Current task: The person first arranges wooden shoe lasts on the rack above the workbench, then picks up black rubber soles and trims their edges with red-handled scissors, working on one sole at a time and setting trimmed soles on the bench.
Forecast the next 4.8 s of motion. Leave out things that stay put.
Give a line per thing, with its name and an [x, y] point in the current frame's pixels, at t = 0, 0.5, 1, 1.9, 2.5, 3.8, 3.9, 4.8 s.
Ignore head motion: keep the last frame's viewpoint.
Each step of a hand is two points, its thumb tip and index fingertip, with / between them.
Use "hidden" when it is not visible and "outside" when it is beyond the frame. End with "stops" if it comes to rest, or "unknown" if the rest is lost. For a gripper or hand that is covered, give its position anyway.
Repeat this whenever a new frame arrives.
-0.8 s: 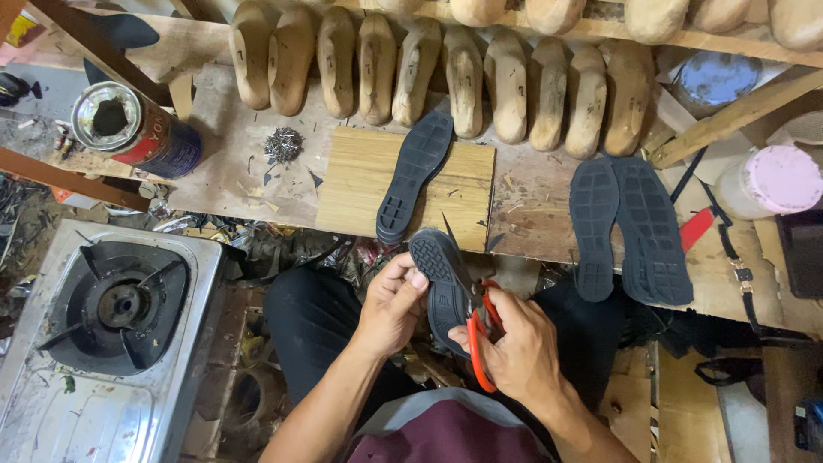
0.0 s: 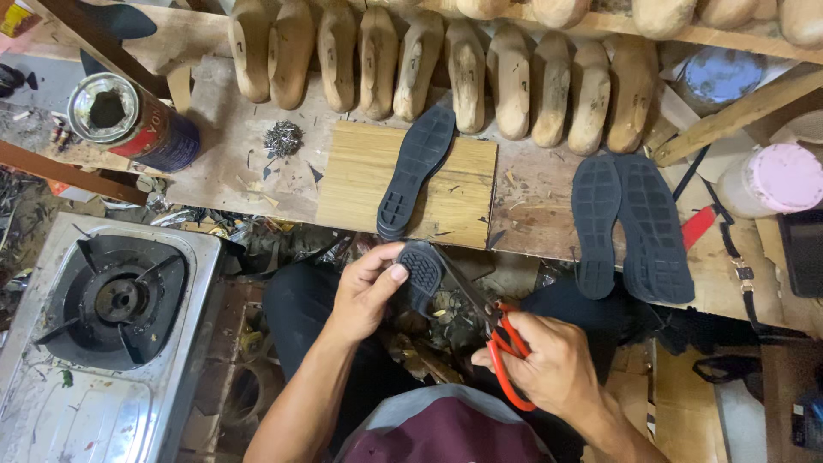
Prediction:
red-handled scissors: [495, 328] [496, 328] [503, 336] [517, 341] [486, 307] [518, 303] [522, 297] [552, 292]
black rubber sole: [420, 274] [435, 294] [438, 298] [433, 309] [410, 308] [421, 310] [417, 265] [434, 163]
left hand: [402, 270]/[413, 249] [413, 287]/[427, 272] [416, 295]/[429, 277] [412, 300]/[426, 279] [374, 238]/[432, 227] [412, 258]/[439, 257] [401, 259]/[397, 211] [419, 220]/[406, 190]
right hand: [477, 356]/[502, 326] [476, 364]/[501, 319] [487, 377]/[512, 320] [509, 378]/[531, 344] [474, 331]/[500, 304] [508, 330]/[529, 299] [510, 325]/[534, 301] [557, 311]/[573, 282]

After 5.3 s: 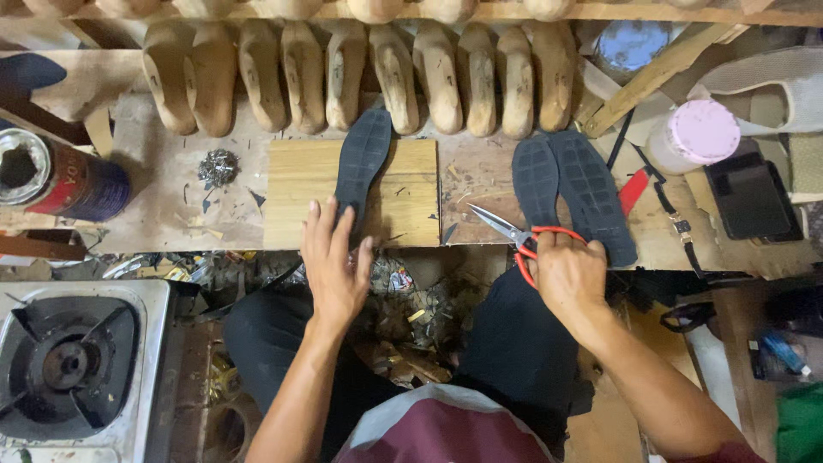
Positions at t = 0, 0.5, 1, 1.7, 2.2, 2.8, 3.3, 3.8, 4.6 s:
red-handled scissors: [525, 240] [530, 295] [459, 310] [471, 302] [471, 312] [499, 290] [484, 318] [486, 325] [479, 314]
black rubber sole: [536, 190] [480, 252] [333, 238] [368, 227] [362, 232] [421, 255] [395, 241] [428, 250] [417, 254]
left hand: [369, 239]/[351, 208] [434, 303]/[445, 278] [365, 267]/[349, 229] [384, 247]/[371, 224] [380, 258]/[364, 227] [424, 284]/[424, 260] [416, 268]/[403, 239] [442, 283]/[433, 250] [421, 270]/[413, 240]
right hand: [530, 261]/[548, 245] [506, 289]/[515, 268] [449, 335]/[462, 320] [456, 334]/[477, 293] [463, 341]/[479, 314] [473, 321]/[478, 293] [473, 344]/[491, 318] [476, 335]/[480, 327] [464, 336]/[482, 311]

